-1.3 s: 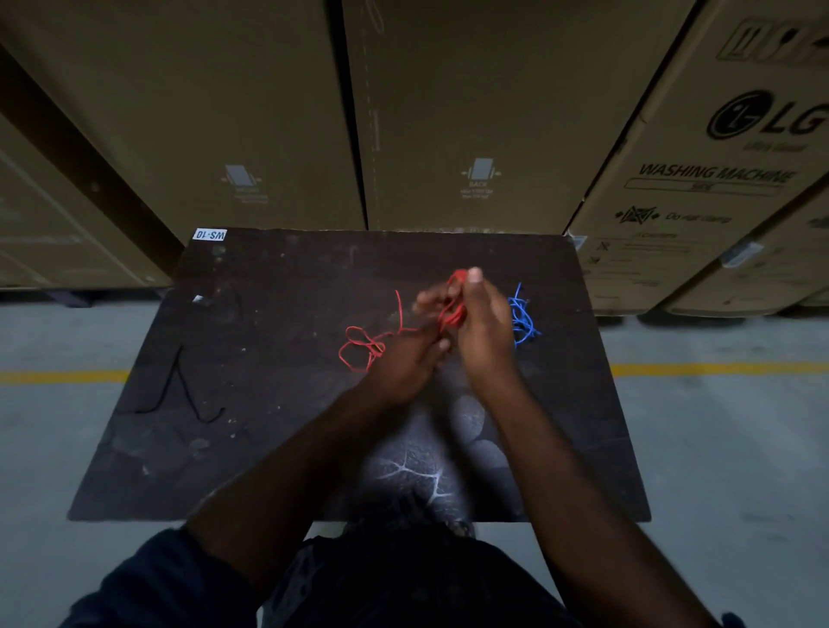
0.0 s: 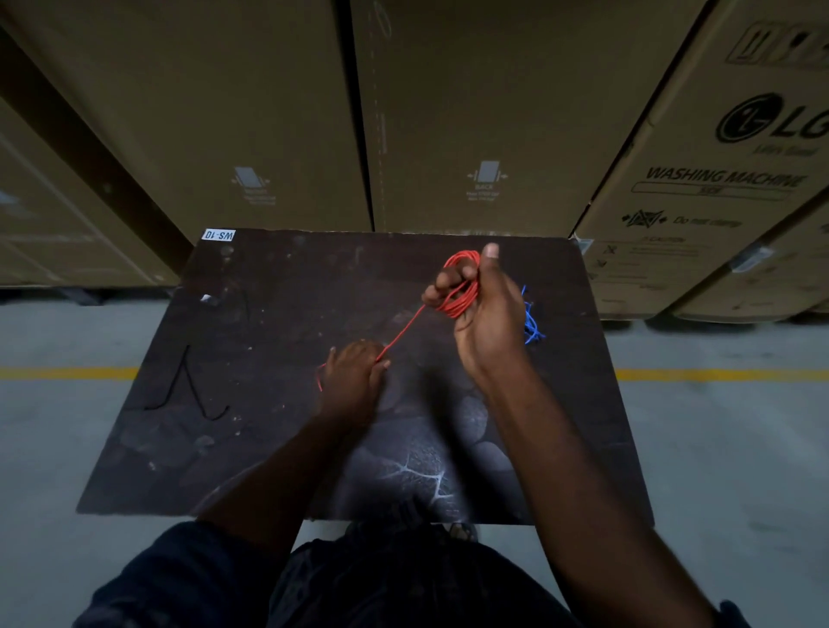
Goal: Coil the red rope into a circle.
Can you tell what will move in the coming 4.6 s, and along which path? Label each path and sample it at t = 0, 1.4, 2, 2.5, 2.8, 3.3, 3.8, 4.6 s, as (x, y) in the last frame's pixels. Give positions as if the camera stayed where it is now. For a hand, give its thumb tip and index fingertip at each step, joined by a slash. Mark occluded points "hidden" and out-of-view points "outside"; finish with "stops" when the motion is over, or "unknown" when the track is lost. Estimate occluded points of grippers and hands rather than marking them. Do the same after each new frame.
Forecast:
red rope: (456, 287) (439, 286) (427, 305) (457, 314) (468, 315) (497, 311) (522, 324) (456, 312)
left hand: (385, 362)/(382, 355) (442, 319)/(450, 328) (406, 312)/(414, 315) (387, 335)/(395, 329) (373, 322)/(382, 318) (367, 326)/(364, 333) (322, 359)/(334, 351) (425, 317)/(430, 308)
right hand: (488, 247)/(466, 276) (457, 247)/(437, 277) (424, 300)/(425, 322) (454, 297)/(442, 309) (468, 296)/(456, 305) (499, 287)/(492, 295) (539, 292)/(531, 298) (454, 284)/(442, 300)

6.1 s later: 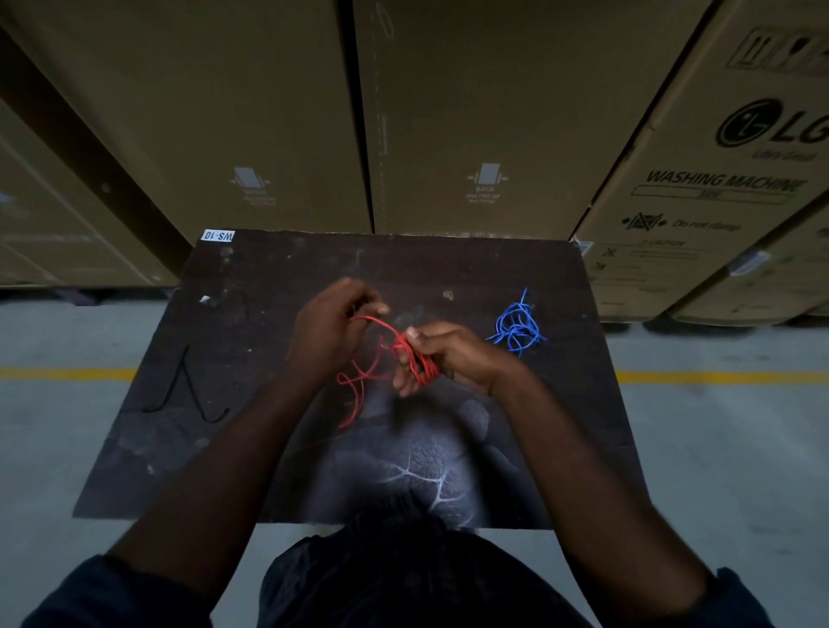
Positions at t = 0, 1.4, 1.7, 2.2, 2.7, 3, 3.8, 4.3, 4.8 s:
red rope: (416, 360) (458, 317) (461, 313) (436, 334) (445, 294) (480, 276) (440, 312) (476, 267) (451, 305)
left hand: (380, 305)/(377, 308) (344, 334)/(348, 341) (369, 339)/(389, 311) (376, 271)/(388, 285) (429, 336)/(435, 352) (421, 346)/(423, 362) (394, 332)/(398, 348) (378, 372)/(378, 392) (367, 308)/(370, 293)
right hand: (402, 333)/(399, 360) (470, 287)/(465, 305) (478, 284)/(469, 299) (442, 303)/(429, 321) (462, 263)/(446, 271) (463, 276)/(456, 288) (448, 274)/(451, 304) (498, 227)/(489, 259) (460, 268)/(453, 300)

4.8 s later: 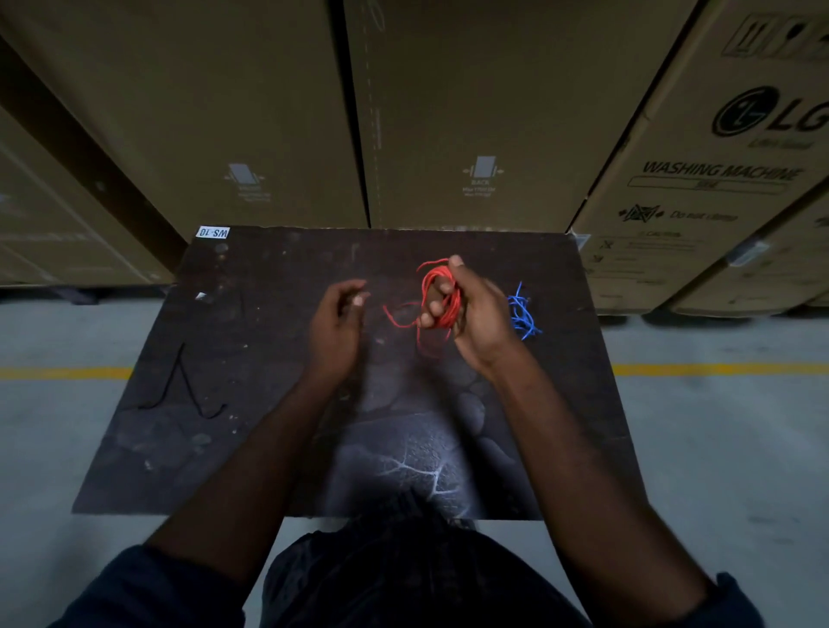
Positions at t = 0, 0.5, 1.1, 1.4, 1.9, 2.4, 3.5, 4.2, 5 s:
red rope: (442, 298) (449, 285) (444, 333) (420, 376) (459, 299) (464, 292) (446, 317) (448, 284) (407, 353)
left hand: (360, 302)/(363, 287) (435, 314)/(441, 327) (421, 345)/(418, 342) (401, 334)/(398, 339) (366, 352)/(377, 358) (375, 402)/(369, 399) (387, 327)/(401, 315) (399, 349)/(410, 362) (382, 301)/(383, 311)
right hand: (451, 260)/(444, 292) (470, 247)/(453, 274) (432, 326)/(434, 354) (414, 337)/(414, 378) (478, 263)/(486, 295) (482, 257)/(487, 287) (457, 282)/(455, 315) (470, 252)/(447, 270) (397, 320)/(392, 357)

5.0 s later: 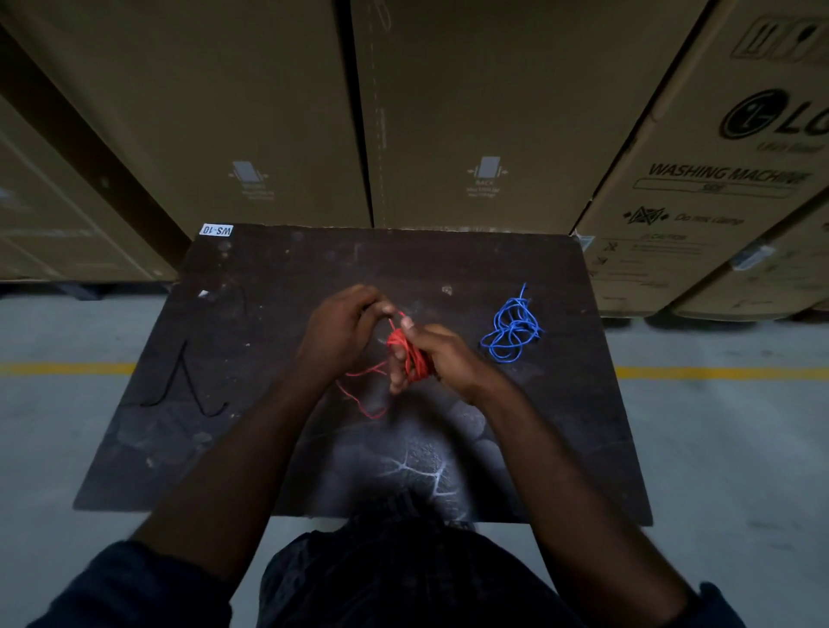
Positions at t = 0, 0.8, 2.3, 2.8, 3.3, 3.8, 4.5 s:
red rope: (409, 355) (451, 312) (455, 313) (403, 375) (417, 326) (427, 328) (418, 377)
left hand: (385, 303)/(386, 313) (410, 382)/(412, 393) (410, 378)/(418, 386) (370, 319)/(372, 328) (412, 375)/(411, 387) (422, 390)/(422, 409) (387, 339)/(381, 342)
right hand: (400, 321)/(395, 358) (452, 283)/(437, 304) (447, 292)/(437, 317) (409, 335)/(403, 382) (436, 287)/(417, 315) (421, 306)/(403, 328) (408, 337)/(413, 375)

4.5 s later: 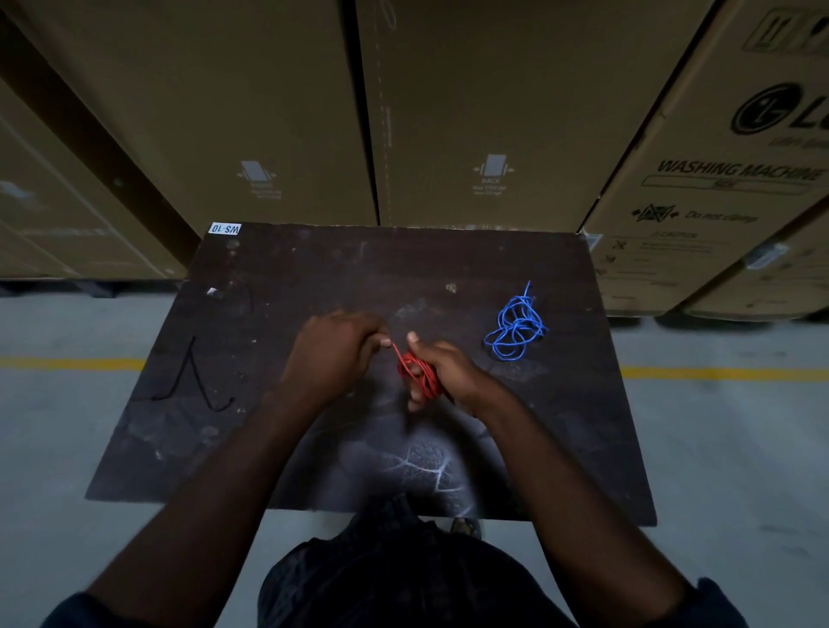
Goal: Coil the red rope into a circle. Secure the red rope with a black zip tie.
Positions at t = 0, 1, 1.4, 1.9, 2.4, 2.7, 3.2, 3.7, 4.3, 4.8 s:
red rope: (418, 373) (417, 356) (422, 342) (429, 346) (430, 345) (429, 349) (426, 336) (388, 330) (335, 343) (317, 358)
left hand: (388, 335)/(382, 338) (400, 340)/(427, 350) (407, 331)/(428, 333) (417, 336)/(433, 338) (419, 332)/(432, 327) (414, 340)/(425, 327) (411, 326)/(421, 307) (377, 316)/(382, 301) (323, 316)/(335, 306) (309, 329)/(324, 321)
right hand: (409, 333)/(414, 371) (409, 311)/(430, 355) (429, 291)/(429, 338) (430, 299)/(431, 340) (434, 303)/(437, 333) (429, 314)/(435, 339) (443, 304)/(431, 322) (402, 307)/(394, 298) (345, 327)/(336, 313) (314, 342)/(312, 330)

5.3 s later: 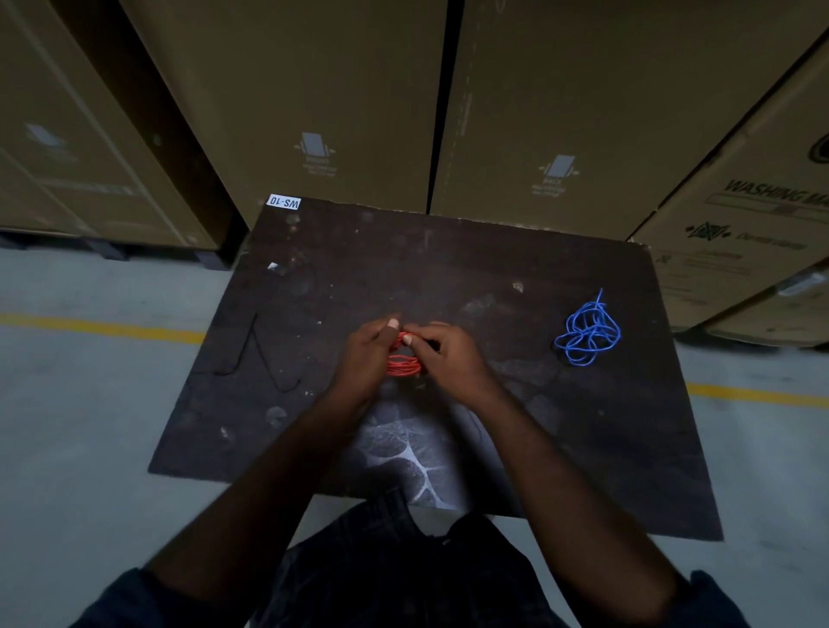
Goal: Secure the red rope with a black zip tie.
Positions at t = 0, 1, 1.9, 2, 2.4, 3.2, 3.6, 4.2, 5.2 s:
red rope: (404, 357) (418, 359) (441, 344) (441, 344) (429, 343) (425, 336) (440, 350) (444, 358) (531, 339)
black zip tie: (268, 368) hidden (405, 350) (406, 346) (416, 333) (435, 312) (424, 318) (422, 325) (531, 301)
left hand: (396, 324)/(417, 324) (338, 335)/(334, 336) (399, 316)/(404, 321) (401, 314)/(406, 319) (420, 312)/(420, 312) (398, 296)/(426, 316) (414, 302)/(429, 294) (408, 282)/(421, 269) (514, 301)/(529, 295)
right hand: (407, 336)/(399, 329) (432, 344)/(425, 336) (457, 331)/(451, 324) (457, 332)/(451, 325) (447, 332)/(440, 321) (436, 323)/(434, 308) (448, 337)/(446, 319) (449, 345)/(447, 321) (531, 317)/(520, 307)

